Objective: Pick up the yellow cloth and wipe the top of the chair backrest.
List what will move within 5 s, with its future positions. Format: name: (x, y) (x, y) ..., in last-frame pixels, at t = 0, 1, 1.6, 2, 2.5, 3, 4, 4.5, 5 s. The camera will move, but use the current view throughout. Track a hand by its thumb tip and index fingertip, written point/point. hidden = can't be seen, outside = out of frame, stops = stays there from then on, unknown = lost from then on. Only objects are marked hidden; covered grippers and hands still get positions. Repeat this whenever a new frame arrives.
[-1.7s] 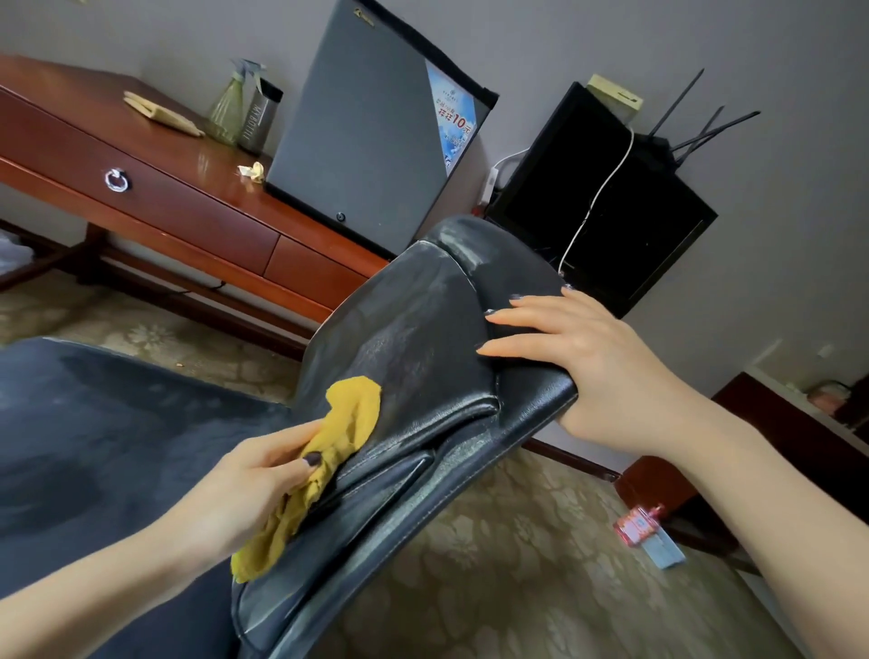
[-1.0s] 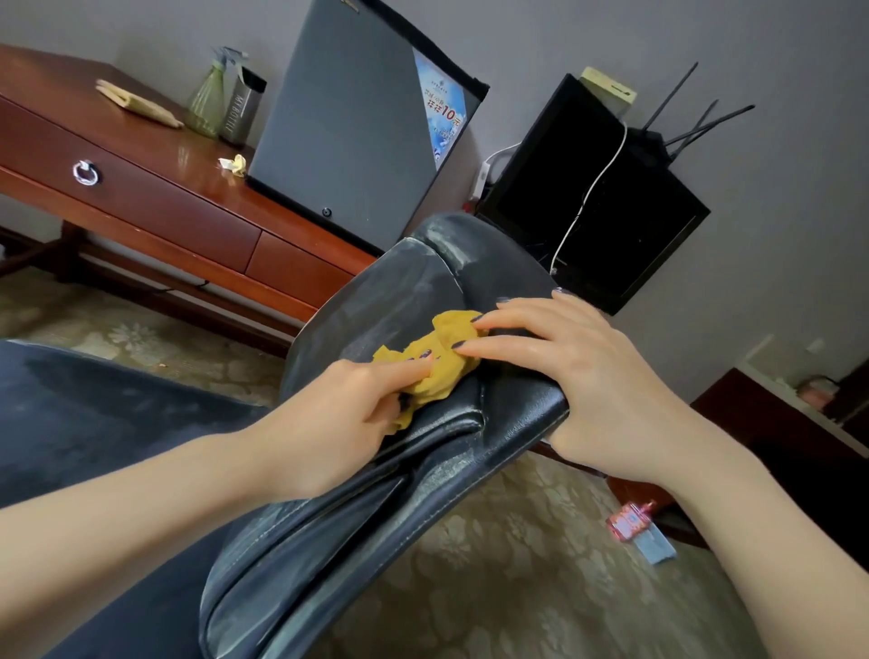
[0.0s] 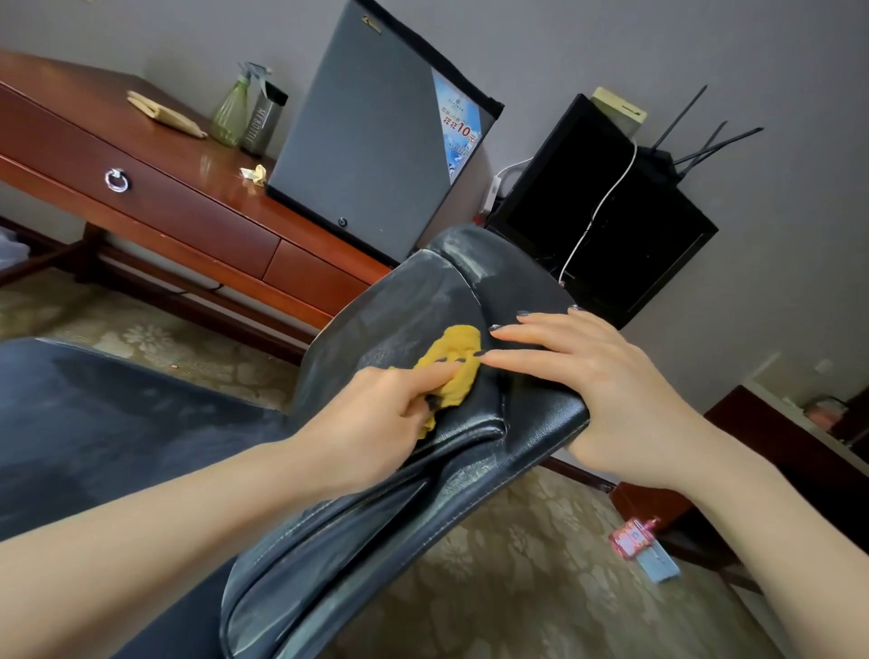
yellow cloth: (445, 374) (368, 387) (387, 419) (433, 361) (397, 344) (337, 415) (451, 347) (418, 315) (362, 378)
left hand: (412, 390)/(477, 379) (337, 396)/(365, 394) (365, 421)/(430, 433) (411, 359)/(464, 344) (380, 354)/(399, 356) (324, 422)/(347, 427) (409, 366)/(458, 353) (397, 331)/(418, 328) (342, 392)/(350, 397)
right hand: (549, 426)/(478, 355) (564, 431)/(481, 376) (552, 435)/(483, 380) (557, 435)/(482, 381) (568, 435)/(485, 388) (568, 435)/(485, 387) (557, 423)/(486, 311) (574, 417)/(476, 338) (573, 416)/(480, 347)

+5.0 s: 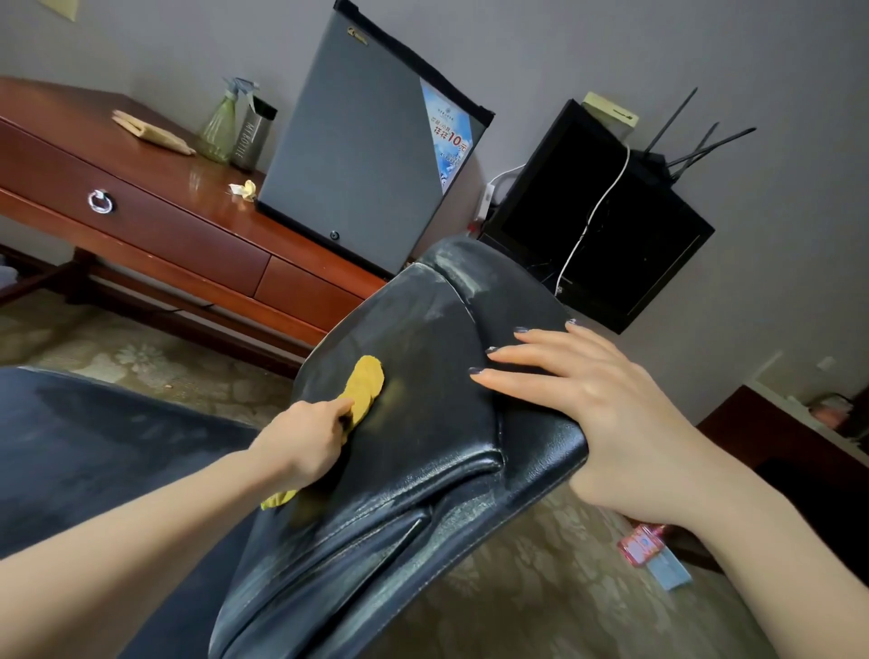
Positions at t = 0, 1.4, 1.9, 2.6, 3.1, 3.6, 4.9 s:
yellow cloth: (353, 404) (435, 350) (383, 417) (472, 412) (431, 397) (372, 448) (437, 470)
left hand: (332, 419)/(340, 424) (402, 369)/(413, 385) (339, 439)/(354, 452) (426, 447)/(466, 452) (381, 426)/(425, 419) (325, 466)/(347, 479) (393, 498)/(466, 468)
right hand: (576, 447)/(473, 374) (572, 445)/(488, 385) (565, 454)/(479, 401) (561, 381)/(493, 370) (490, 435)/(478, 385) (502, 530)/(458, 376) (517, 479)/(488, 338)

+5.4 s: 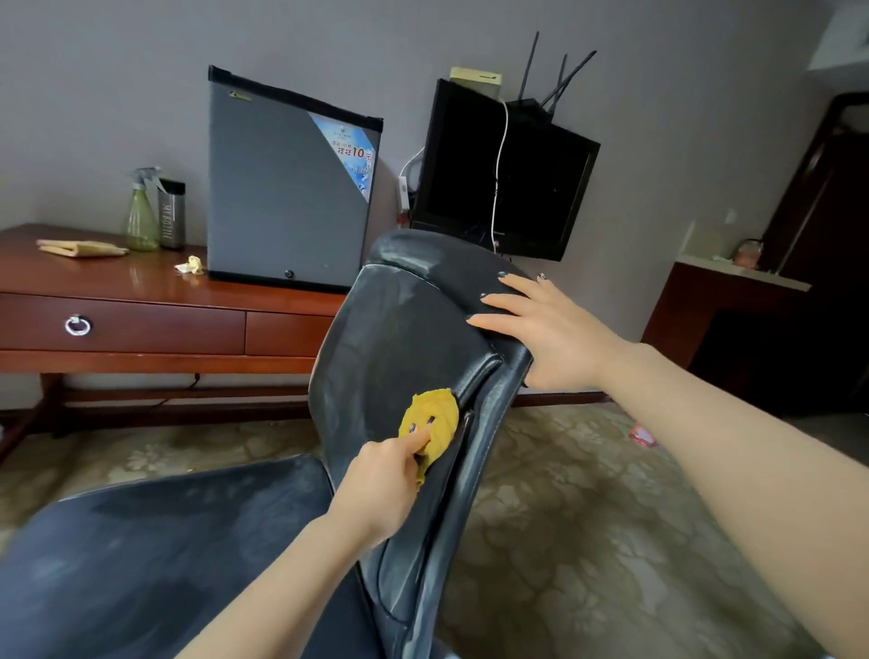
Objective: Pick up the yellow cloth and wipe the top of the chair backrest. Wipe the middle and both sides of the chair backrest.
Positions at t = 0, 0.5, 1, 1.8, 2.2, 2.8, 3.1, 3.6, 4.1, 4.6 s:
yellow cloth: (429, 427) (405, 521) (381, 537) (419, 386) (503, 347) (488, 376) (491, 428) (513, 340) (512, 310) (498, 378)
left hand: (395, 450)/(429, 438) (399, 490)/(432, 490) (369, 572)/(393, 503) (408, 372)/(403, 351) (508, 399)/(504, 382) (479, 466)/(452, 364) (505, 463)/(432, 371) (494, 455)/(432, 361) (494, 467)/(432, 363) (463, 495)/(433, 385)
right hand: (516, 363)/(465, 310) (448, 506)/(422, 463) (407, 477)/(402, 460) (459, 327)/(437, 333) (561, 352)/(555, 352) (502, 412)/(476, 370) (490, 460)/(472, 431) (519, 352)/(513, 338) (519, 333)/(513, 311) (490, 399)/(502, 386)

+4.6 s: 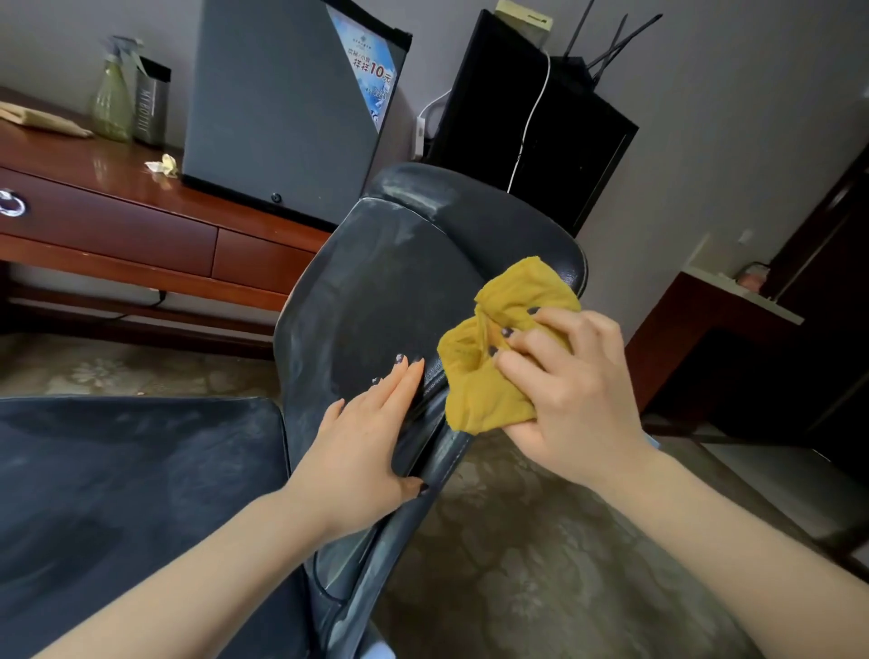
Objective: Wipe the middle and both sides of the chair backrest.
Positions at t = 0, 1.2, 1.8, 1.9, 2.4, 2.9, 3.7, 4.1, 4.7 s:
yellow cloth: (502, 347) (522, 342) (475, 404) (479, 406) (527, 340) (533, 336) (424, 515) (461, 433) (484, 395)
left hand: (431, 479)/(419, 342) (400, 480)/(418, 345) (401, 483)/(421, 348) (399, 483)/(419, 348) (400, 483)/(419, 346) (404, 487)/(420, 347) (400, 471)/(421, 353) stops
right hand: (489, 371)/(505, 358) (536, 382)/(501, 344) (473, 447)/(460, 411) (487, 444)/(466, 409) (546, 352)/(528, 321) (534, 360)/(523, 321) (418, 511)/(408, 512) (468, 430)/(456, 414) (483, 410)/(473, 375)

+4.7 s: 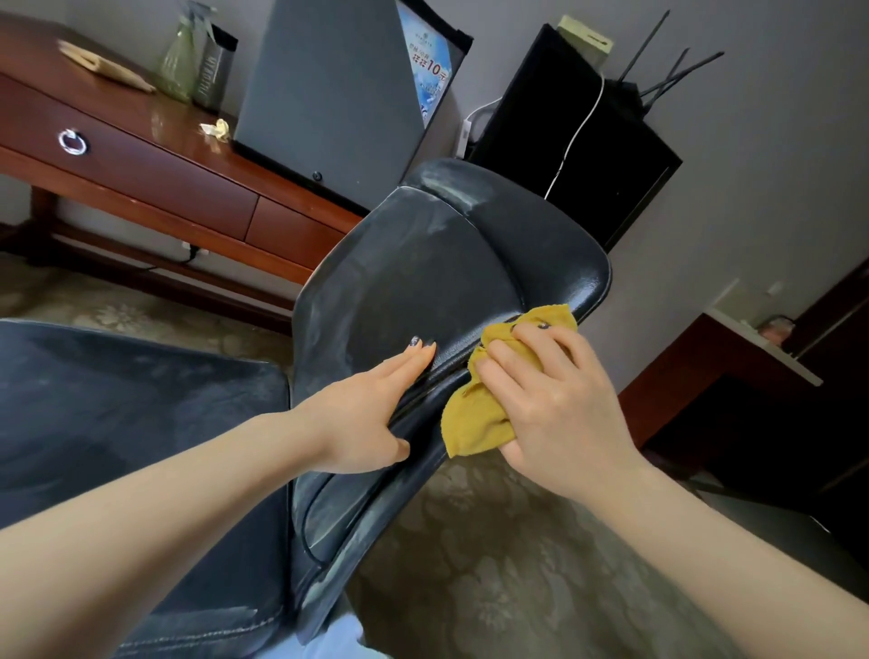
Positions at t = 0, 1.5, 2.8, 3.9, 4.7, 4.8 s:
yellow cloth: (493, 383) (499, 376) (432, 452) (463, 381) (427, 420) (429, 424)
left hand: (404, 440)/(437, 332) (390, 432)/(434, 334) (391, 435)/(431, 338) (359, 444)/(379, 364) (360, 462)/(384, 368) (366, 481)/(381, 375)
right hand: (490, 397)/(486, 363) (512, 366)/(491, 350) (430, 450)/(427, 450) (465, 378)/(461, 360) (428, 420)/(417, 402) (427, 428)/(417, 407)

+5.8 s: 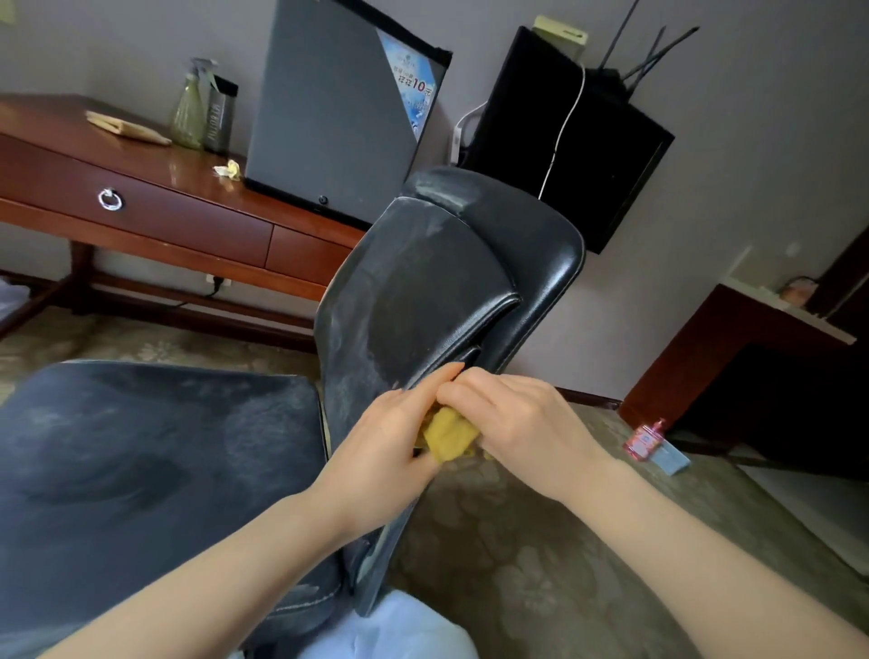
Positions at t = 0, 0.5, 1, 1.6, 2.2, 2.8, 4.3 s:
yellow cloth: (449, 432) (381, 343) (411, 324) (420, 355) (416, 398) (440, 401) (402, 448)
left hand: (477, 435)/(482, 362) (374, 311)/(381, 329) (409, 314)/(409, 319) (411, 380)/(443, 330) (397, 443)/(446, 382) (421, 443)/(473, 385) (379, 479)/(429, 443)
right hand: (448, 411)/(438, 388) (420, 328)/(413, 307) (478, 413)/(458, 323) (505, 339)/(473, 330) (509, 369)/(482, 378) (528, 373)/(505, 376) (548, 375)/(506, 386)

